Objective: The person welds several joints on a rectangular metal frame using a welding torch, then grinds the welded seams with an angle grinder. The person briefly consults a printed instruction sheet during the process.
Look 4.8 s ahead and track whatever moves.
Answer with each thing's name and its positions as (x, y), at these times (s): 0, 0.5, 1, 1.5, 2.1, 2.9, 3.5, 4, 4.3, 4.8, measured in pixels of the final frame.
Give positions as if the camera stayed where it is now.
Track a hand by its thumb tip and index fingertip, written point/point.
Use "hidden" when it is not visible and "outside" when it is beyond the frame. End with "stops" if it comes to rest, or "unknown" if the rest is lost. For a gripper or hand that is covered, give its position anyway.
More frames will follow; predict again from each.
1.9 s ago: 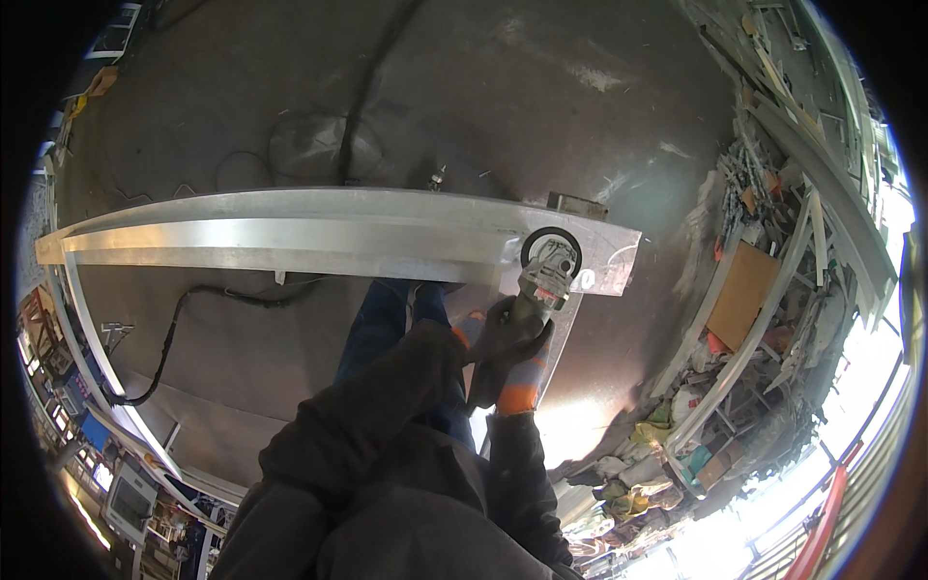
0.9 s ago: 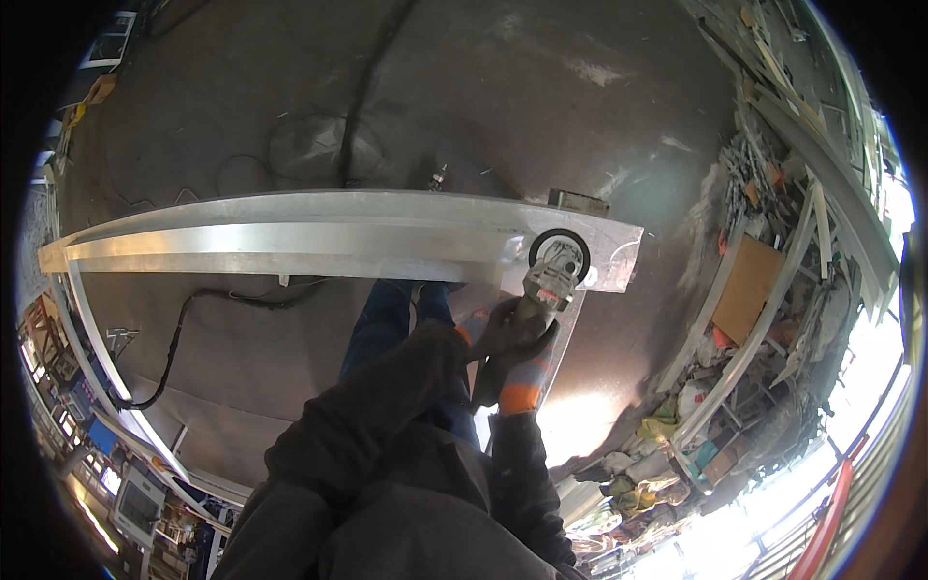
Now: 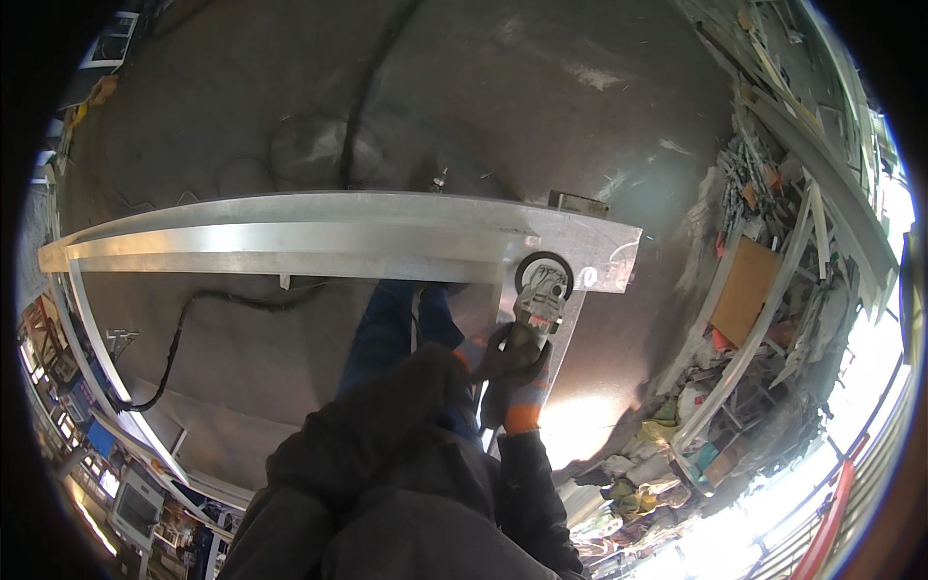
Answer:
angle grinder: (534, 325) (496, 333) (504, 312) (511, 311) (514, 321) (535, 312) (495, 285) (488, 338) (463, 438) (382, 514)
left hand: (523, 352)/(525, 340) (506, 365)/(507, 347) (507, 353)/(508, 339) (505, 347)/(511, 333) (514, 350)/(511, 328) (533, 333)/(523, 321) (503, 318)/(491, 298) (456, 360)/(464, 345) (395, 400)/(407, 396) (346, 480)/(347, 468)
right hand: (506, 352)/(526, 336) (494, 355)/(501, 335) (491, 351)/(502, 330) (494, 348)/(497, 331) (498, 345)/(508, 334) (499, 338)/(539, 320) (476, 315)/(481, 299) (462, 357)/(491, 344) (434, 443)/(454, 435) (374, 513)/(379, 507)

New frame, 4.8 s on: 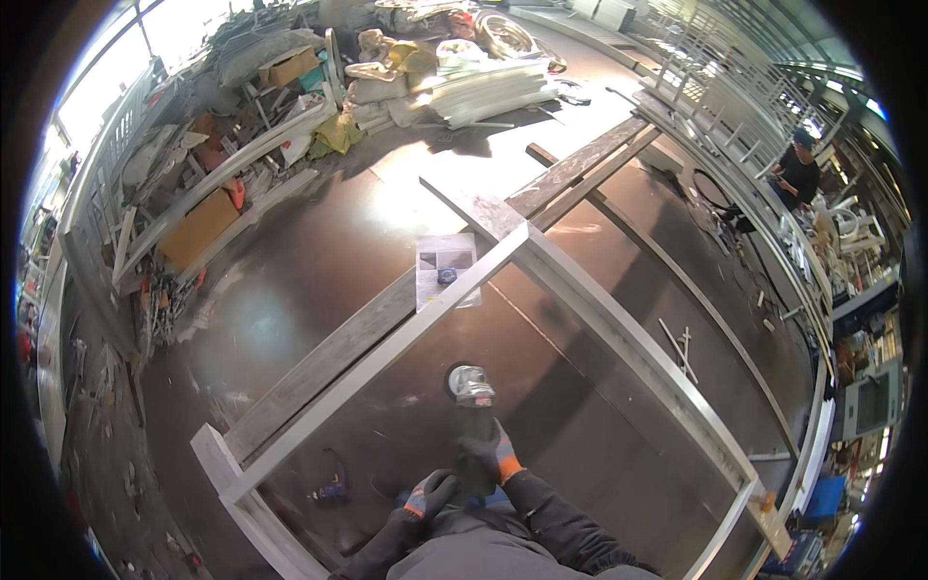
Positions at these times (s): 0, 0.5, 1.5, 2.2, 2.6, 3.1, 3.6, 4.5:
angle grinder: (474, 413) (575, 326) (571, 247) (565, 246) stops
left hand: (454, 480)/(456, 476) (532, 392)/(534, 392) (587, 245)/(577, 252) (580, 241)/(570, 248) stops
right hand: (461, 437)/(471, 420) (561, 345)/(569, 337) (580, 257)/(574, 249) (576, 253)/(566, 246) (575, 251)/(565, 243) (577, 255)/(567, 246) (571, 249)/(566, 239) (570, 250)/(565, 240)

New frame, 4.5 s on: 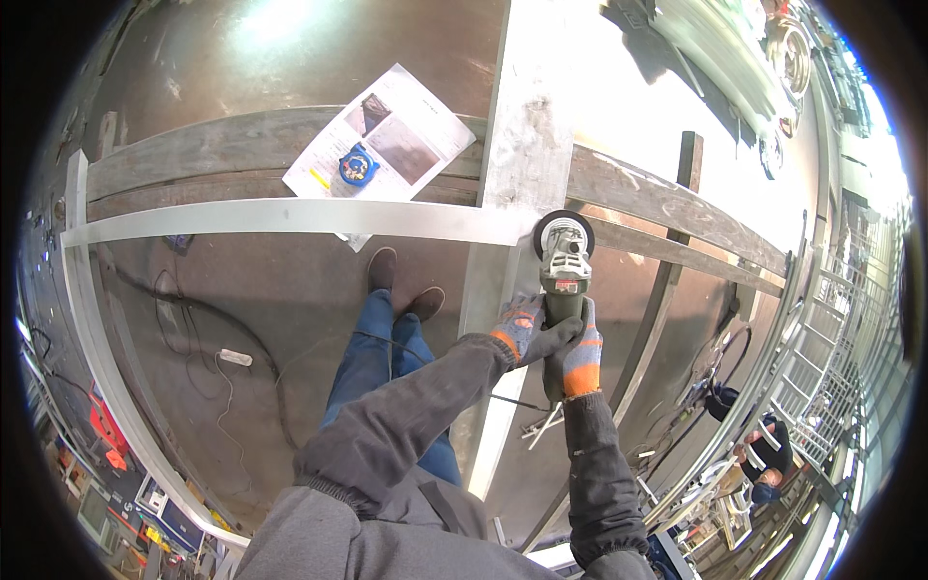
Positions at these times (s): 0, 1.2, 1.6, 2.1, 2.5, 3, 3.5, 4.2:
angle grinder: (564, 296) (545, 306) (542, 307) (567, 285) (568, 285) (569, 288) (544, 325) (531, 323)
left hand: (578, 326)/(560, 303) (559, 336)/(558, 315) (560, 335)/(556, 311) (570, 318)/(554, 295) (574, 318)/(557, 303) (574, 323)/(559, 302) (549, 351)/(544, 339) (545, 351)/(531, 335)
right hand: (552, 317)/(567, 295) (537, 334)/(554, 309) (536, 332)/(548, 309) (554, 311)/(567, 297) (553, 313)/(563, 296) (554, 317)/(565, 298) (530, 347)/(543, 326) (515, 346)/(526, 328)

